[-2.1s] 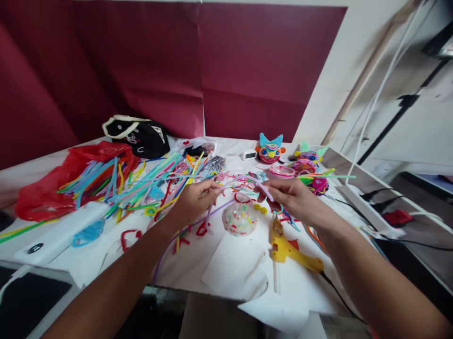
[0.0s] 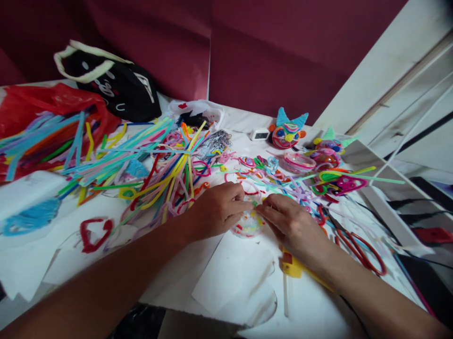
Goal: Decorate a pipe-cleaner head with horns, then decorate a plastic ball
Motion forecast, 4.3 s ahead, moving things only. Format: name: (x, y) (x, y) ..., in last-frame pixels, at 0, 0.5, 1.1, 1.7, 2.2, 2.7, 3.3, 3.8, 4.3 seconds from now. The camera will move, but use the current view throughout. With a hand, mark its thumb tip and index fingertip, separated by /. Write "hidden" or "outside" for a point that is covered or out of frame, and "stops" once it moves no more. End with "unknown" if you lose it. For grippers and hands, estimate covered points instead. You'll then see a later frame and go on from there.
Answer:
pale lilac pipe cleaner: (251, 202) (252, 200) (255, 199) (253, 193) (250, 192) (246, 184) (232, 177) (242, 183) (251, 188)
right hand: (265, 214)/(256, 217) (267, 215)/(256, 217) (273, 205)/(275, 211) (265, 201)/(255, 201) (257, 200)/(244, 197) (250, 197)/(240, 180) (239, 192)/(236, 198) (238, 192)/(237, 195) (257, 195)/(254, 196)

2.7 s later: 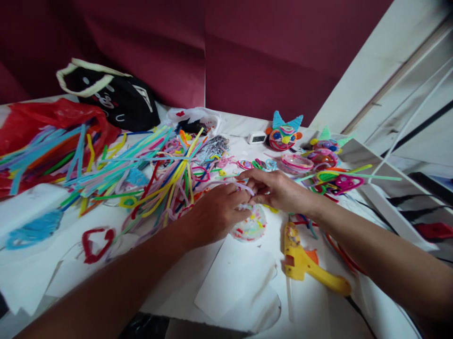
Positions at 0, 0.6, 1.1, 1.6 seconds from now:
pale lilac pipe cleaner: (244, 187) (231, 182) (240, 186) (249, 191)
right hand: (249, 200)/(239, 184) (238, 196)/(236, 201) (237, 196)/(236, 199) (256, 198)/(253, 199)

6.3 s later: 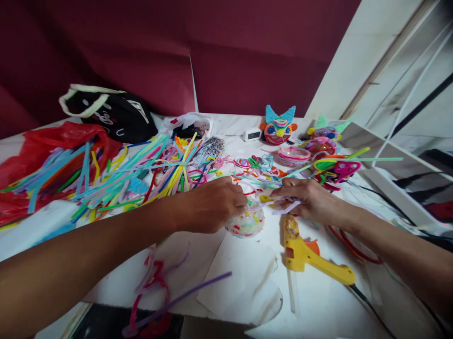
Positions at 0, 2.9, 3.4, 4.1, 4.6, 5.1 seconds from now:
pale lilac pipe cleaner: (282, 209) hidden hidden (246, 206) (241, 205) (248, 202)
tangle of purple and pink pipe cleaners: (157, 301) (127, 334) (141, 296) (158, 251) stops
right hand: (284, 202)/(272, 202) (149, 329)/(144, 318) unknown

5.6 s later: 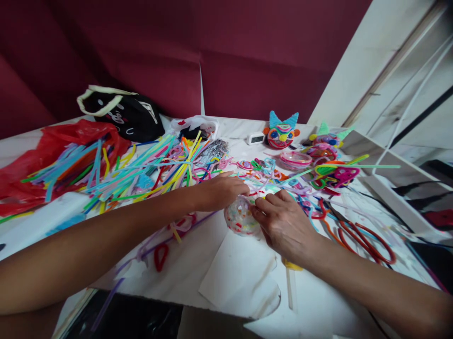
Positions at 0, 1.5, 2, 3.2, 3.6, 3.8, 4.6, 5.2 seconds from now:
pale lilac pipe cleaner: (229, 215) (245, 202) hidden (249, 215) (252, 227) (255, 248) (242, 259) (242, 259)
left hand: (242, 197)/(245, 199) (240, 214)/(237, 220) (244, 216)/(244, 222) (243, 240)/(250, 243) (263, 261)/(272, 256) (250, 235)/(248, 239) (237, 205)/(234, 209) (234, 204)/(233, 210)

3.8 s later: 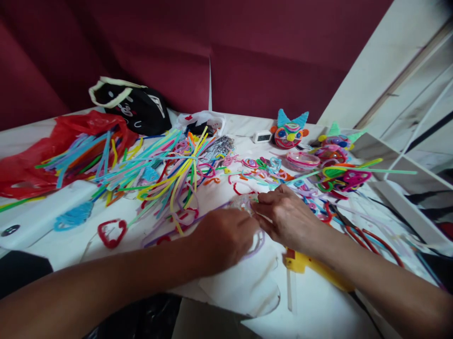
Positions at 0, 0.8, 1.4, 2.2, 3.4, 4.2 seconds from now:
clear speckled plastic ball: (244, 206) (244, 206) (244, 206) (244, 206) (244, 206) (258, 218)
pale lilac pipe cleaner: (256, 247) (243, 257) (243, 257) (242, 258) (235, 227) (248, 202)
left hand: (252, 233)/(250, 237) (240, 202)/(237, 206) (237, 202)/(236, 207) (243, 201)/(249, 200) (246, 208)/(252, 202) (241, 216)/(249, 202)
right hand: (256, 215)/(259, 220) (257, 214)/(260, 220) (257, 215)/(261, 221) (257, 216)/(255, 217) (274, 235)/(268, 240) (271, 226)/(264, 199)

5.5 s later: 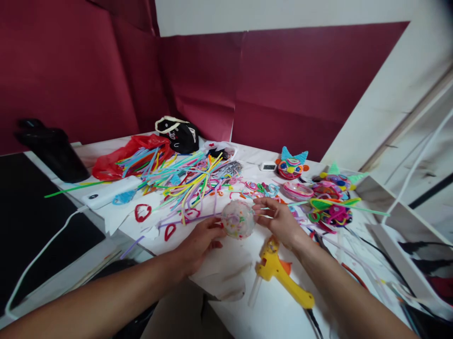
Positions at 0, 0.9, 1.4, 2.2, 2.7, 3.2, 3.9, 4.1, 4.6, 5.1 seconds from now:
yellow hot glue gun: (275, 268) (275, 268) (275, 268) (278, 265) (287, 229) (279, 233) (268, 239) (263, 238) stops
clear speckled plastic ball: (238, 219) (241, 192) (233, 194) (234, 191) (231, 191) (233, 191) (236, 189) stops
pale lilac pipe cleaner: (226, 218) (234, 175) (233, 185) (239, 189) (243, 197) (247, 197) stops
left hand: (229, 234)/(229, 222) (241, 196)/(234, 176) (234, 194)/(235, 178) (237, 195)/(238, 181) (239, 202)/(240, 184) (240, 208)/(242, 186) (238, 196)/(240, 185) (238, 195)/(240, 185) (237, 195)/(238, 182) (238, 195)/(237, 182)
right hand: (254, 217)/(253, 204) (256, 210)/(265, 195) (289, 275)/(279, 247) (282, 274)/(272, 248) (272, 239)/(268, 232) unknown

